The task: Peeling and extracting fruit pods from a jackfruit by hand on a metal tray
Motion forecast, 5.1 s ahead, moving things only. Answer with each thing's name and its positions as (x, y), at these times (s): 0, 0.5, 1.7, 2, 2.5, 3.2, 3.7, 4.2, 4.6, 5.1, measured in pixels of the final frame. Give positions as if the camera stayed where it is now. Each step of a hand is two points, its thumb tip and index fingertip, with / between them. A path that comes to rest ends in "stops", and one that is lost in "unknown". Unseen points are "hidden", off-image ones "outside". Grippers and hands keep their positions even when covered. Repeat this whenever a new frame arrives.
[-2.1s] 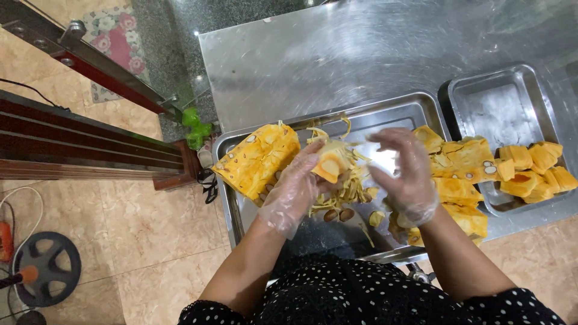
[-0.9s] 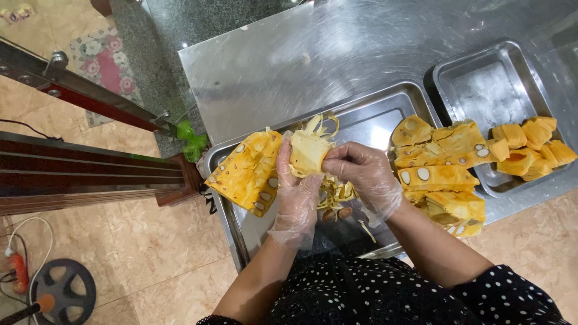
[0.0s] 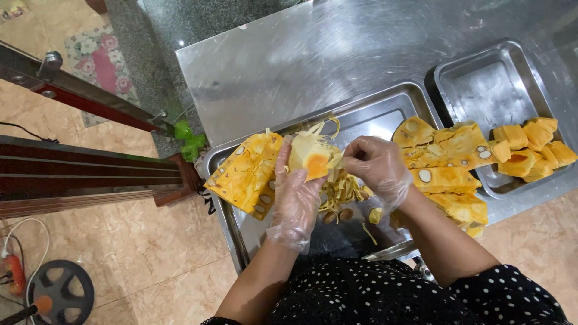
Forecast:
yellow jackfruit pod: (310, 159) (306, 158) (310, 165) (313, 165) (316, 169) (318, 171) (320, 171) (320, 173) (326, 185) (324, 183)
left hand: (306, 168)/(288, 139) (313, 173)/(283, 143) (309, 166)/(302, 161) (314, 168)/(306, 157) (317, 169)/(309, 158) (317, 169)/(308, 162) (322, 168)/(311, 161) (324, 166)/(318, 161) (321, 174)/(331, 176) (314, 170)/(328, 177)
right hand: (335, 163)/(342, 159) (328, 162)/(337, 144) (331, 166)/(335, 166) (333, 168)/(341, 168) (339, 172)/(340, 172) (342, 176)/(339, 174) (342, 173)/(341, 173) (344, 170)/(345, 171) (352, 159)/(355, 163) (343, 170)/(341, 172)

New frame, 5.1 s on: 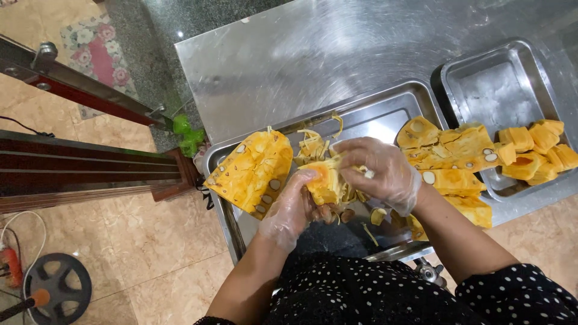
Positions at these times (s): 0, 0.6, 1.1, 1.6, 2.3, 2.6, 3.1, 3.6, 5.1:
yellow jackfruit pod: (323, 181) (332, 198) (327, 179) (323, 167) (327, 173) (326, 174) (325, 173) (327, 174) (310, 162)
left hand: (314, 167)/(328, 174) (328, 196)/(340, 189) (330, 196)/(330, 149) (335, 190)/(311, 126) (335, 195)/(320, 128) (334, 195)/(314, 128) (333, 196)/(306, 127) (341, 185)/(329, 148) (304, 164)/(310, 158)
right hand: (343, 168)/(341, 170) (348, 182)/(337, 176) (363, 166)/(355, 155) (351, 171)/(346, 171) (341, 179)/(344, 175) (340, 174)/(340, 176) (343, 175)/(343, 174) (343, 166)/(348, 174) (339, 166)/(342, 160)

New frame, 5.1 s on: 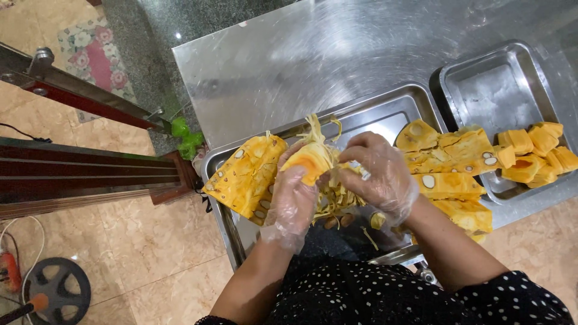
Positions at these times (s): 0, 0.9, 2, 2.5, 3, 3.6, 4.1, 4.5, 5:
yellow jackfruit pod: (308, 162) (324, 185) (305, 167) (307, 169) (309, 169) (311, 171) (315, 184) (316, 181) (322, 188)
left hand: (302, 165)/(308, 159) (315, 186)/(321, 153) (299, 179)/(304, 140) (299, 179)/(304, 142) (300, 180)/(305, 143) (304, 179)/(307, 141) (306, 195)/(301, 129) (313, 200)/(296, 130) (322, 206)/(309, 139)
right hand: (337, 167)/(340, 160) (357, 144)/(356, 151) (328, 172)/(330, 167) (326, 173)/(328, 166) (330, 170)/(329, 168) (340, 163)/(341, 168) (352, 157)/(347, 151) (352, 167)/(341, 144) (339, 184)/(337, 176)

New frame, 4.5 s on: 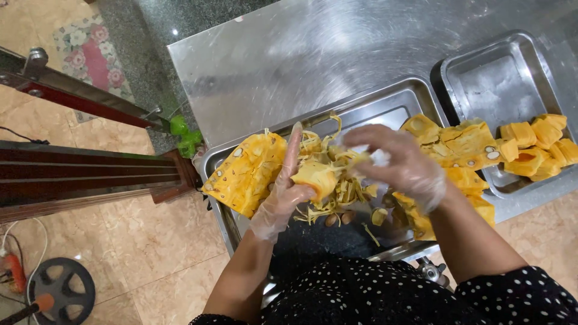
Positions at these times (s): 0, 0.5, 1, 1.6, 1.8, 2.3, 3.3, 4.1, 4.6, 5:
yellow jackfruit pod: (315, 180) (322, 186) (322, 185) (323, 166) (315, 166) (322, 167) (300, 154) (320, 157) stops
left hand: (313, 199)/(295, 127) (322, 205)/(308, 136) (313, 202)/(303, 133) (318, 191)/(305, 141) (338, 191)/(297, 135) (344, 186)/(311, 135) (288, 151)/(299, 138) (310, 156)/(309, 135) (313, 161)/(308, 133) (314, 164)/(310, 138)
right hand: (351, 165)/(340, 141) (339, 182)/(337, 174) (341, 179)/(341, 169) (340, 172)/(346, 157) (337, 172)/(338, 141) (347, 171)/(334, 132) (352, 175)/(348, 158) (336, 167)/(344, 162) (341, 166)/(345, 163) (344, 166)/(346, 165)

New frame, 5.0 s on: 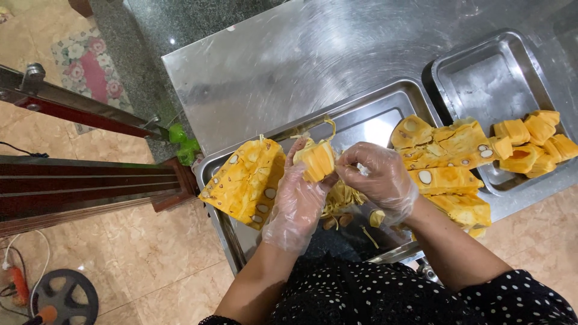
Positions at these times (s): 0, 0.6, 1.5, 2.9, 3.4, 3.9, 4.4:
yellow jackfruit pod: (316, 161) (315, 162) (312, 166) (309, 164) (309, 164) (305, 178) (309, 176)
left hand: (308, 166)/(304, 140) (309, 167)/(301, 141) (310, 172)/(299, 142) (289, 159)/(305, 142) (287, 161)/(301, 142) (277, 164)/(311, 155) (295, 180)/(299, 131)
right hand: (337, 167)/(338, 166) (334, 172)/(335, 169) (333, 170)/(334, 167) (327, 176)/(334, 168) (326, 177)/(329, 172) (353, 148)/(361, 153) (341, 168)/(339, 138)

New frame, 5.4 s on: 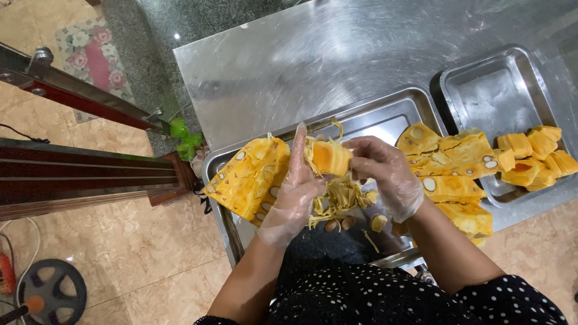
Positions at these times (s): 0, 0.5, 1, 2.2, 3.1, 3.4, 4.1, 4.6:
yellow jackfruit pod: (330, 158) (326, 163) (341, 188) (340, 171) (319, 158) (327, 161) stops
left hand: (329, 189)/(304, 125) (332, 183)/(279, 133) (343, 198)/(308, 138) (345, 195)/(312, 131) (306, 164)/(307, 140) (335, 185)/(315, 149) (333, 177)/(327, 150) (333, 176)/(326, 149)
right hand: (348, 159)/(343, 147) (350, 173)/(334, 158) (334, 175)/(323, 135) (349, 173)/(338, 165) (359, 167)/(354, 157) (340, 174)/(341, 166) (343, 179)/(343, 171) (345, 179)/(344, 172)

